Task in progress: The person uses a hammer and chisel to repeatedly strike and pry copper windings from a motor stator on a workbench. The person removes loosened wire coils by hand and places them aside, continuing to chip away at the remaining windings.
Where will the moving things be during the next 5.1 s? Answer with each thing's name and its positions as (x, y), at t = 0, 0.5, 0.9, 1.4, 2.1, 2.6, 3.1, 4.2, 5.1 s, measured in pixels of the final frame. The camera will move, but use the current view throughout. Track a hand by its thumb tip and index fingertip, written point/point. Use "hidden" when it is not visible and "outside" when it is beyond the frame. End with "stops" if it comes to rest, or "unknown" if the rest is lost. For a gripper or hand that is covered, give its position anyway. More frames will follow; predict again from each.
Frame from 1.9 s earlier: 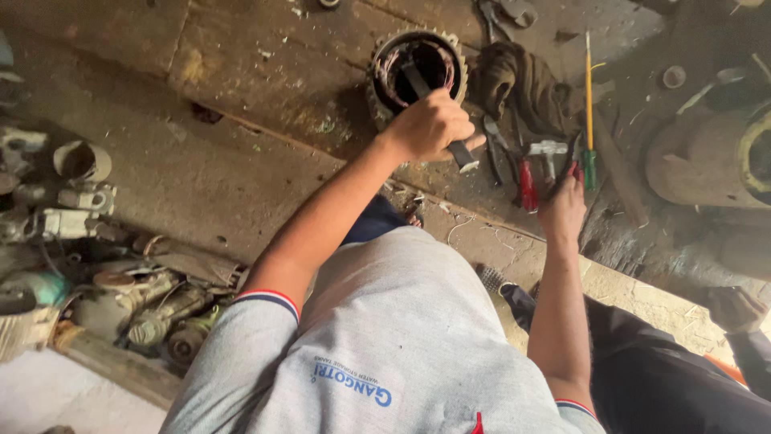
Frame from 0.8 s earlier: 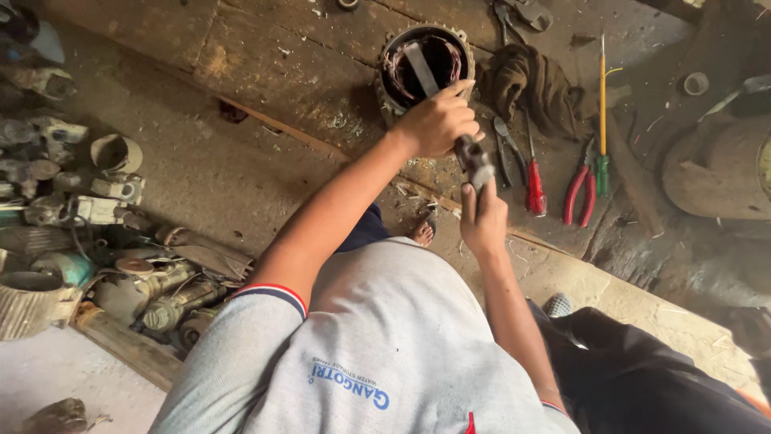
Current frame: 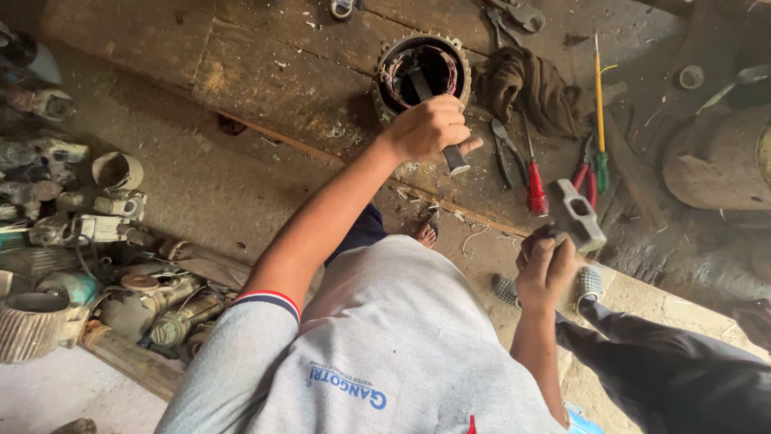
steel hammer: (561, 225) (561, 225) (554, 226) (540, 218) (557, 273) (679, 347) (682, 258) (505, 209) (710, 364)
flat steel chisel: (437, 123) (439, 119) (441, 115) (445, 112) (443, 112) (440, 103) (435, 104) (440, 109) (437, 103)
left hand: (480, 143)/(448, 144) (481, 136)/(452, 138) (485, 134)/(456, 137) (480, 114)/(458, 122) (477, 108)/(456, 116) stops
right hand: (548, 237)/(540, 237) (548, 236)/(539, 235) (541, 237)/(531, 235) (517, 221)/(511, 217) (500, 214)/(494, 211) (676, 372)/(629, 320) (660, 267)/(641, 264) (502, 225)/(507, 219) (651, 298)/(636, 262)

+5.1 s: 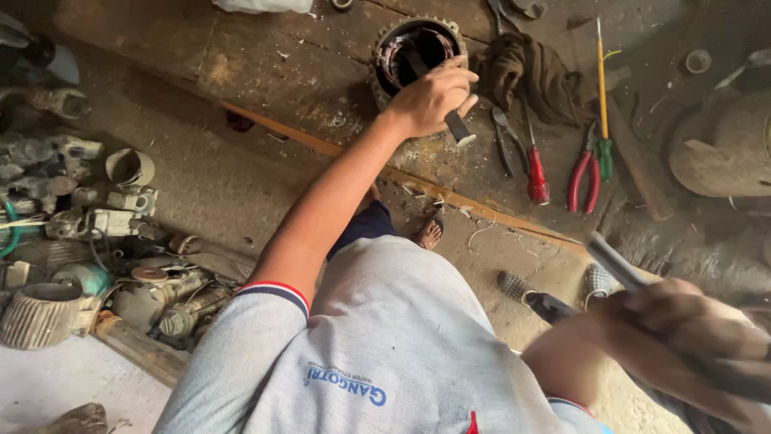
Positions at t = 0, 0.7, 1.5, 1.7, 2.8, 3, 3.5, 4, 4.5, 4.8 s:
steel hammer: (717, 362) (530, 205) (525, 204) (524, 205) (513, 200) (512, 203) (517, 205) (516, 204) (511, 197) (542, 141)
flat steel chisel: (438, 99) (404, 46) (419, 113) (404, 107) (427, 121) (425, 98) (428, 91) (429, 98) (431, 113) (380, 172)
finned motor stator with copper windings: (418, 66) (430, 81) (431, 85) (423, 78) (403, 69) stops
left hand: (475, 99)/(452, 110) (436, 38)/(426, 39) (434, 108)/(427, 104) (422, 103)/(413, 101) (473, 165)/(441, 160) (473, 132)/(439, 132) (476, 126)/(450, 123) (477, 131)/(448, 131) (480, 125)/(458, 130) (410, 186)/(398, 190)
right hand: (656, 295)/(641, 258) (521, 217)/(514, 227) (516, 215)/(509, 225) (516, 218)/(509, 227) (506, 215)/(501, 226) (506, 218)/(500, 228) (511, 218)/(505, 231) (509, 218)/(504, 231) (502, 220)/(509, 210) (519, 156)/(545, 116)

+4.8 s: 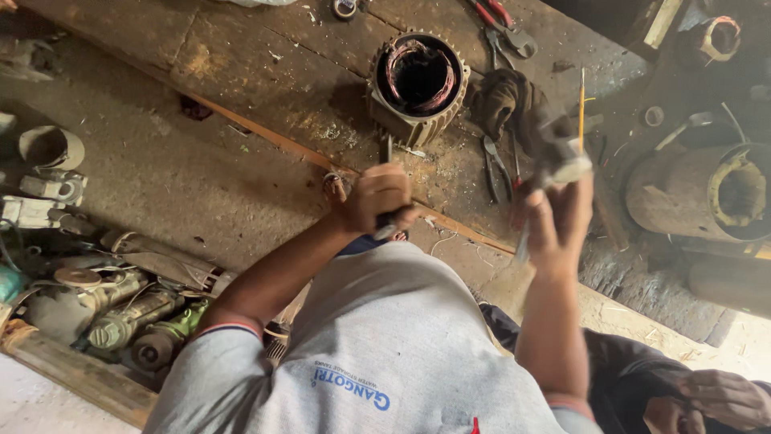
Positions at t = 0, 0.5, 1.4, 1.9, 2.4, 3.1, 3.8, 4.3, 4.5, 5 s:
steel hammer: (554, 181) (491, 31) (439, 56) (425, 66) (528, 137) (472, 42) (537, 194) (519, 259) (522, 262) (506, 248)
flat steel chisel: (385, 189) (312, 217) (299, 213) (308, 217) (354, 199) (310, 222) (393, 186) (424, 114) stops
left hand: (416, 207)/(400, 209) (337, 197)/(324, 213) (320, 194)/(314, 209) (332, 196)/(323, 207) (391, 211)/(376, 212) (331, 220)/(320, 231) (436, 226)/(414, 213) (461, 165)/(434, 147) (460, 162)/(438, 146) (462, 162)/(439, 143)
right hand: (533, 193)/(557, 158) outside/(458, 34) (414, 46)/(415, 49) (406, 63)/(412, 59) (530, 124)/(504, 138) (454, 23)/(448, 46) (523, 189)/(527, 173) (505, 256)/(512, 246) (509, 258)/(515, 251) (492, 245)/(499, 233)

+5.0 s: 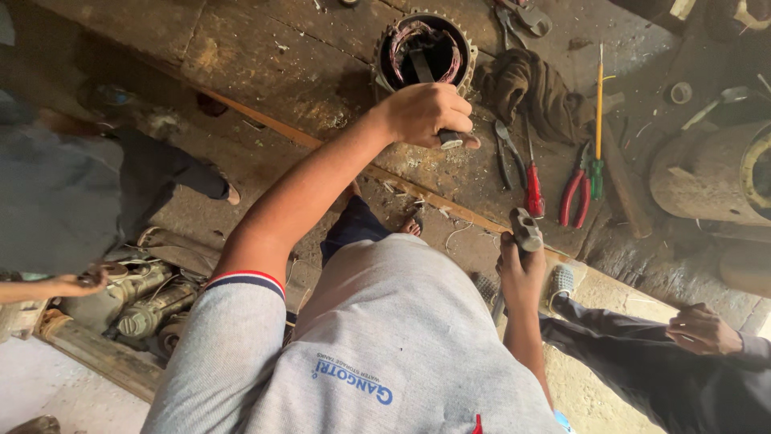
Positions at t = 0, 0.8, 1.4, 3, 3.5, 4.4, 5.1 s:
steel hammer: (522, 242) (522, 238) (508, 211) (516, 269) (622, 343) (451, 190) (571, 213)
flat steel chisel: (434, 99) (432, 99) (430, 99) (427, 103) (431, 88) (426, 95) (422, 84)
left hand: (474, 153)/(450, 134) (473, 147)/(448, 132) (468, 121)/(440, 126) (465, 116)/(437, 117) (466, 106)/(439, 109) stops
right hand: (507, 239)/(514, 226) (506, 236)/(512, 226) (502, 230)/(502, 221) (473, 211)/(471, 233) (538, 256)/(545, 259) (457, 204)/(462, 205) (528, 242)/(528, 239)

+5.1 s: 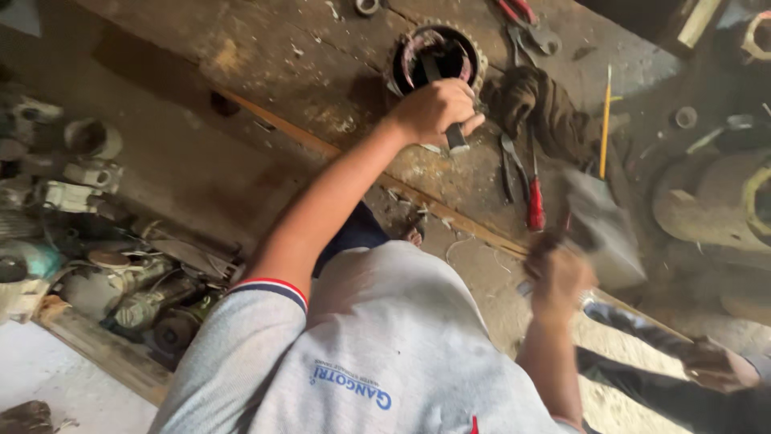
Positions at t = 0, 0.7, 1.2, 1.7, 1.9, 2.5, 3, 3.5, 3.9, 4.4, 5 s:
steel hammer: (584, 239) (600, 365) (582, 284) (528, 246) (473, 238) (479, 242) (513, 246) (503, 248) (501, 265) (484, 252) (494, 239)
flat steel chisel: (443, 105) (444, 102) (443, 99) (443, 100) (441, 109) (433, 95) (416, 61) (422, 125) (369, 120) (360, 162) (454, 154)
finned motor stator with copper windings: (436, 70) (436, 70) (436, 70) (436, 70) (436, 70) (440, 80) (453, 90) (426, 91) (412, 97) (418, 81) (418, 81)
left hand: (482, 127)/(454, 127) (481, 124)/(452, 121) (478, 120)/(451, 122) (477, 129)/(449, 126) (475, 128)/(451, 127) (465, 99)/(437, 111) (423, 58)/(421, 60) (434, 116)/(431, 98) (392, 109)/(398, 106) (391, 158)/(389, 158) (517, 213)/(485, 195)
right hand: (541, 264)/(540, 261) (516, 252)/(507, 263) (526, 252)/(514, 258) (491, 249)/(489, 253) (456, 215)/(460, 214) (477, 251)/(478, 249) (508, 260)/(500, 262) (498, 260)/(495, 262) (494, 274)/(488, 277) (477, 261)/(471, 264) (486, 250)/(478, 255)

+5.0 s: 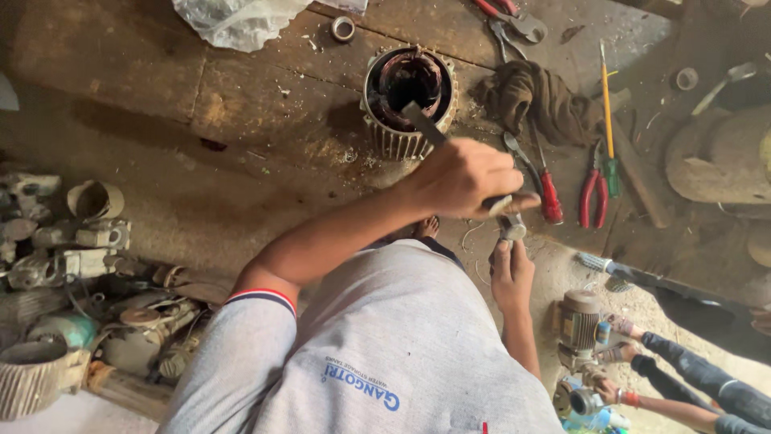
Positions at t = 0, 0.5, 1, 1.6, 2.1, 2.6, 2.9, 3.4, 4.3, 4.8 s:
steel hammer: (511, 229) (532, 212) (530, 207) (531, 201) (526, 204) (592, 183) (694, 312) (747, 263) (475, 189) (471, 178)
flat steel chisel: (455, 158) (431, 113) (429, 106) (426, 110) (430, 114) (432, 117) (433, 118) (432, 115) (427, 114) (422, 108)
left hand: (529, 203)/(494, 191) (499, 152)/(466, 147) (494, 127)/(459, 134) (492, 130)/(459, 137) (494, 131)/(462, 137) (475, 114)/(454, 127) (473, 113)/(453, 128) (472, 109)/(453, 121) (471, 110)/(450, 116) (468, 109)/(446, 116)
right hand: (504, 242)/(497, 248) (530, 225)/(523, 232) (528, 223)/(522, 230) (529, 215)/(522, 224) (524, 214)/(519, 218) (582, 204)/(580, 200) (596, 234)/(600, 220) (690, 235)/(670, 224) (482, 203)/(484, 203) (469, 204)/(475, 205)

